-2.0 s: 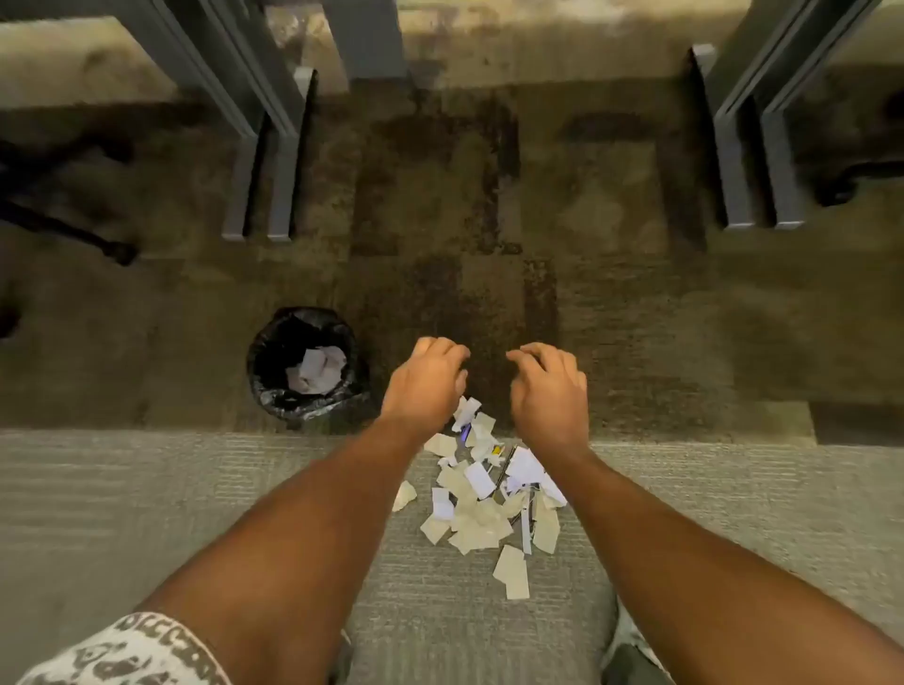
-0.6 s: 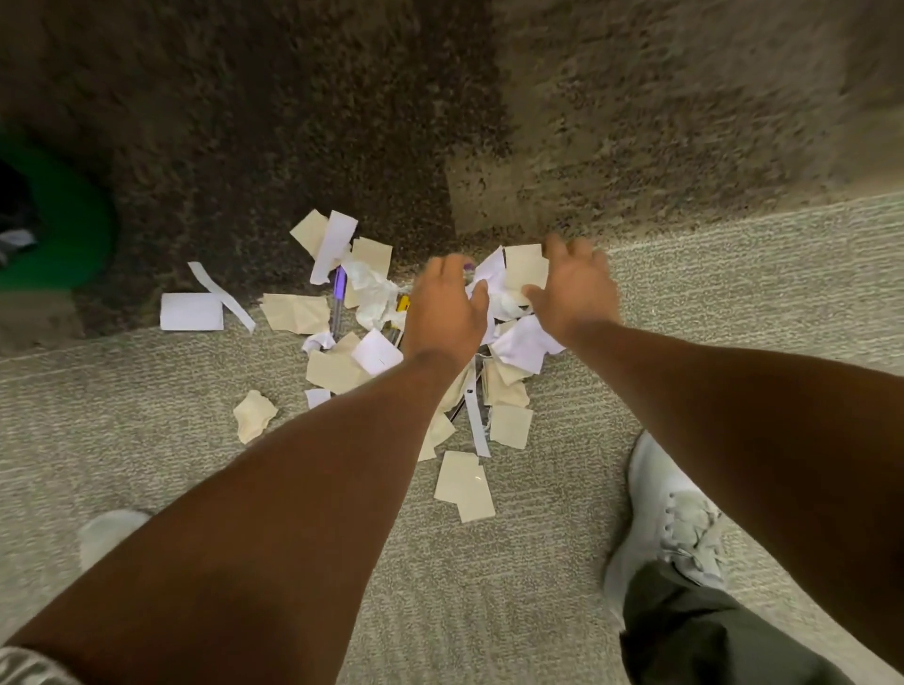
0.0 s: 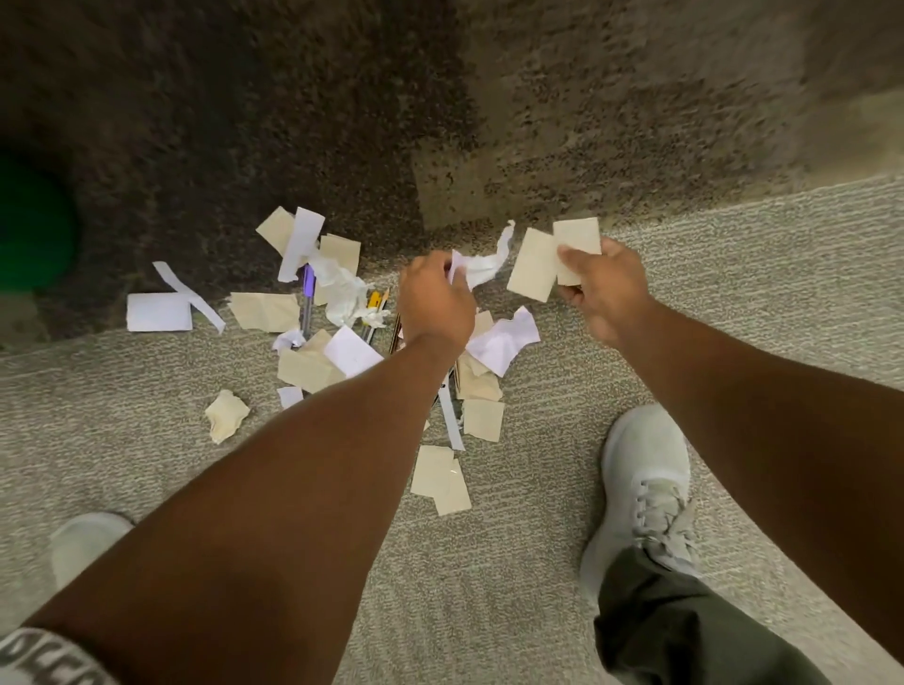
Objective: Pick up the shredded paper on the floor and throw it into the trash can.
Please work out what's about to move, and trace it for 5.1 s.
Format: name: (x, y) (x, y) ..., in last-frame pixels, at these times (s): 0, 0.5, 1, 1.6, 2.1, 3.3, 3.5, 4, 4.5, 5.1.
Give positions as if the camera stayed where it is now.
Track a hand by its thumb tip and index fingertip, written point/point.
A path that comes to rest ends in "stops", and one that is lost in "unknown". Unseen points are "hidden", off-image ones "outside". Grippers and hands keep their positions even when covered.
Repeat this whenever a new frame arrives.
bunch of crumpled white paper scraps: (480, 263) (442, 309) (445, 311) (452, 289) (405, 290) outside outside outside outside outside
bunch of beige and white paper scraps: (558, 257) (506, 340) (527, 335) (484, 425) (473, 398) outside outside outside outside outside
left hand: (455, 262)/(447, 266) (406, 299)/(406, 300) (420, 329)/(414, 298) (429, 309)/(418, 303) (364, 317)/(362, 305) outside outside outside (51, 200)/(69, 199) (322, 290)/(337, 251)
right hand: (559, 250)/(564, 239) (498, 337)/(501, 332) (526, 337)/(535, 318) (479, 421)/(484, 414) (466, 395)/(473, 387) outside outside outside (266, 177)/(250, 181) (453, 305)/(419, 259)

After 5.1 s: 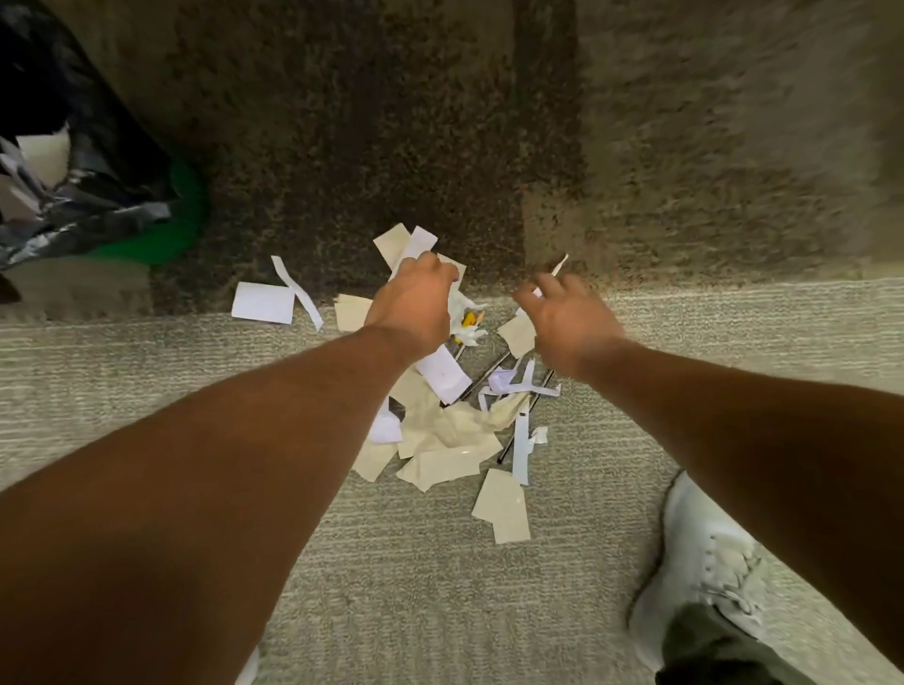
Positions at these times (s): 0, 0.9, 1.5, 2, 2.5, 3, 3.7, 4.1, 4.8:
bunch of white tissue and paper scraps: (459, 308) (428, 271) (389, 248) (301, 280) (300, 323) (296, 333) (254, 361) (301, 422) (336, 413)
bunch of beige scraps with a white strip: (518, 333) (517, 324) (454, 287) (440, 307) (396, 289) (347, 328) (310, 310) (318, 319) (341, 309)
left hand: (435, 304)/(452, 270) (412, 273)/(410, 256) (378, 253)/(366, 238) (273, 301)/(266, 264) (265, 331)/(271, 310) (250, 346)/(255, 285) (221, 386)/(219, 351) (255, 439)/(280, 397) (291, 424)/(306, 407)
right hand: (549, 336)/(521, 289) (555, 329)/(529, 289) (459, 290)/(473, 286) (464, 285)/(463, 267) (403, 285)/(404, 277) (360, 319)/(358, 313) (305, 306)/(314, 284) (319, 311)/(332, 305) (346, 304)/(357, 303)

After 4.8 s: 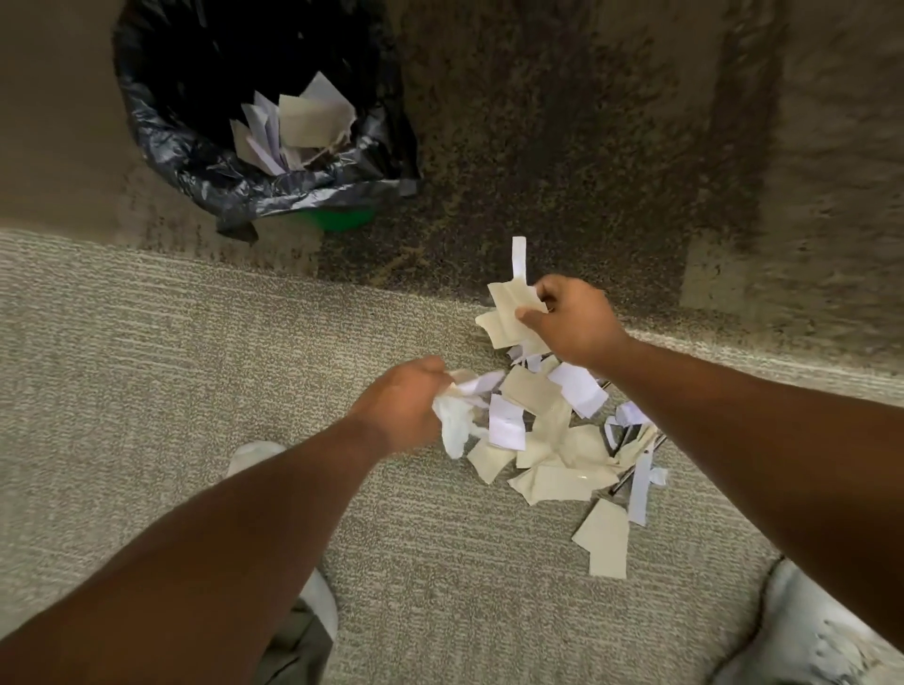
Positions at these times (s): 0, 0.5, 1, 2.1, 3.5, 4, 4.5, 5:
bunch of white tissue and paper scraps: (462, 408) (416, 222) (291, 110) (273, 123) stops
bunch of beige scraps with a white strip: (511, 311) (509, 195) (325, 34) (317, 114) stops
small bunch of white and beige scraps: hidden hidden hidden (527, 365) (531, 358) (489, 404) (492, 451) (501, 449)
small bunch of beige scraps and a white square: hidden (570, 387) (570, 387) (570, 387) (587, 365) (534, 439) (536, 442) (559, 415)
left hand: (436, 409)/(450, 396) (393, 256)/(381, 226) (224, 103)/(189, 52) (462, 301)/(478, 258) (533, 363)/(520, 344) (487, 408)/(473, 399) (484, 463)/(485, 437) (479, 470)/(507, 443)
right hand: (520, 307)/(529, 308) (514, 181)/(531, 193) outside (550, 327)/(558, 294) (599, 371)/(603, 367) (554, 462)/(545, 448) (566, 454)/(564, 450) (585, 437)/(591, 433)

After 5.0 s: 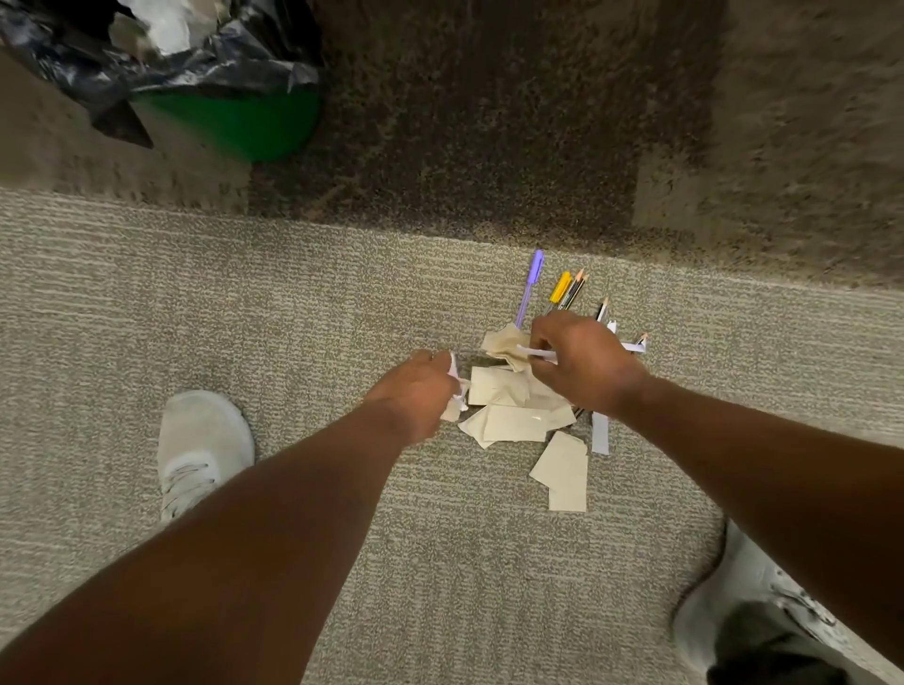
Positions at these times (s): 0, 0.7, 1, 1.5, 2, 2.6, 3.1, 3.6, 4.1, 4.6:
small bunch of white and beige scraps: (455, 388) (366, 218) (195, 5) outside (114, 6) stops
small bunch of beige scraps and a white square: (511, 347) (437, 253) (327, 78) (201, 15) outside stops
bunch of large beige paper pieces: (514, 407) (514, 407) (514, 407) (514, 407) (514, 407) (514, 407) (514, 407) (537, 401) (531, 398) (502, 358)
bunch of white strips and crumpled beige paper: (594, 356) (594, 356) (594, 356) (594, 356) (594, 356) (594, 356) (594, 356) (593, 357) (587, 354) (555, 382)
left hand: (427, 406)/(458, 378) (335, 217)/(329, 215) outside/(130, 3) outside outside/(190, 33) (478, 254)/(454, 245) (529, 395)/(514, 333) (533, 427)/(528, 347) (518, 386)/(510, 365) (484, 353)/(473, 346)
right hand: (533, 361)/(539, 356) (452, 257)/(457, 258) (289, 53)/(299, 46) outside (269, 15)/(295, 33) (598, 288)/(596, 258) (605, 410)/(633, 391) (636, 408)/(632, 396) (617, 404)/(611, 381) (605, 386)/(575, 372)

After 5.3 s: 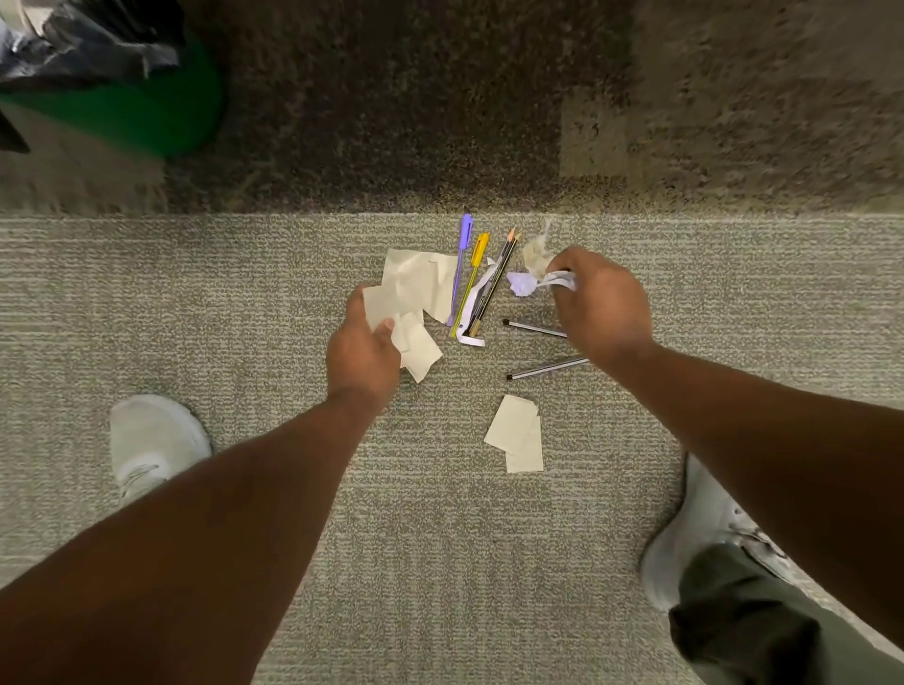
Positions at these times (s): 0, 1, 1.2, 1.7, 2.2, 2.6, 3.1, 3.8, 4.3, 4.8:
bunch of large beige paper pieces: (411, 306) (428, 280) (430, 285) (424, 280) (412, 270) (398, 270) (386, 250) outside outside outside
bunch of white strips and crumpled beige paper: (537, 270) (493, 319) (507, 292) (509, 317) (512, 421) (512, 423) (519, 410) (218, 30) outside outside
white paper strip: hidden hidden hidden hidden (512, 357) (505, 363) (524, 348) (519, 375) stops
left hand: (383, 317)/(369, 287) (413, 287)/(411, 270) (415, 286)/(420, 261) (407, 261)/(409, 235) (388, 252)/(386, 243) (368, 252)/(360, 240) (347, 228)/(341, 215) outside outside outside
right hand: (564, 279)/(553, 268) (499, 344)/(500, 322) (523, 314)/(526, 293) (518, 338)/(531, 334) (511, 451)/(527, 403) (514, 434)/(530, 410) (525, 405)/(529, 393) outside outside outside

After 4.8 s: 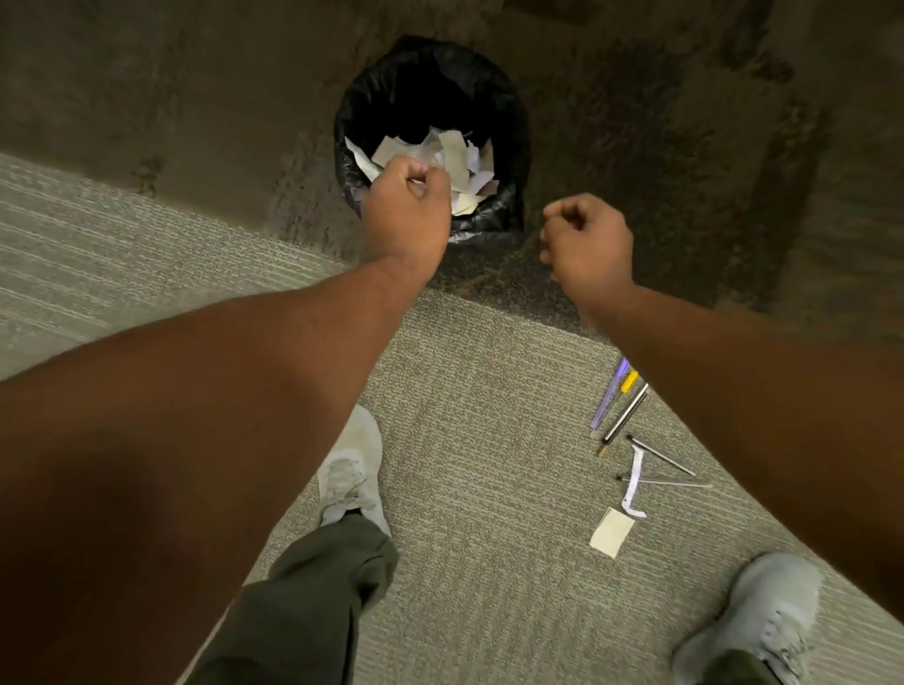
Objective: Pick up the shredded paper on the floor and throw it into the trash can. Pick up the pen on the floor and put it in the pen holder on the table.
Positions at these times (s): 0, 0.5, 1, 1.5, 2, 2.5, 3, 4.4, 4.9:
beige rectangular paper piece: (612, 532) (612, 532) (612, 532) (615, 532) (618, 524) (607, 419) (481, 241) (450, 182) hidden
white paper strip: (633, 482) (633, 482) (639, 472) (704, 486) (730, 499) (704, 444) (518, 285) (487, 127) hidden
left hand: (436, 168)/(438, 181) (587, 353)/(584, 366) (614, 491)/(617, 493) (627, 533)/(612, 498) (623, 530)/(614, 528) (605, 425)/(593, 435) (458, 229)/(457, 257) (622, 362)/(620, 368) (606, 371)/(607, 374)
right hand: (555, 217)/(545, 218) (675, 426)/(670, 420) (632, 486)/(646, 492) (690, 488)/(697, 502) (720, 502)/(720, 515) (700, 443)/(690, 456) (538, 272)/(529, 276) (693, 406)/(685, 392) (640, 390)/(640, 400)

